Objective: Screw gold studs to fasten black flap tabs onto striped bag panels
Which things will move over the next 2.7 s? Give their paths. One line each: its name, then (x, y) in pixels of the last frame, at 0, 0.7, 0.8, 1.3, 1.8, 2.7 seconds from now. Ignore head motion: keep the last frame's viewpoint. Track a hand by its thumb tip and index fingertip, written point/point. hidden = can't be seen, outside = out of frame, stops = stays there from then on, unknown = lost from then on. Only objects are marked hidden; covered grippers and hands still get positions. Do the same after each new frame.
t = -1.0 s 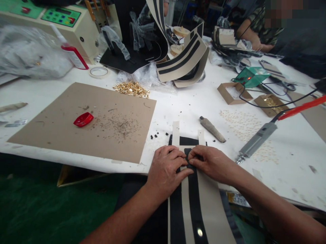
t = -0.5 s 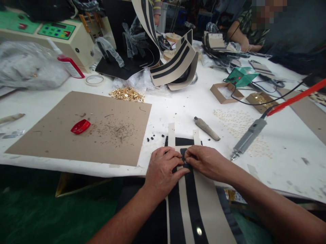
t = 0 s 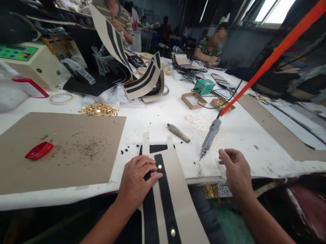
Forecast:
grey electric screwdriver: (211, 136) (211, 135) (213, 132) (176, 140) (177, 143) (174, 148)
left hand: (160, 172)/(157, 171) (161, 176)/(161, 166) (162, 176)/(161, 166) (163, 176)/(161, 167) (163, 175)/(160, 168) (162, 173)/(159, 169)
right hand: (217, 149)/(221, 151) (204, 131)/(205, 135) (200, 131)/(202, 137) (156, 149)/(163, 153) (153, 155)/(161, 158) (149, 162)/(155, 163)

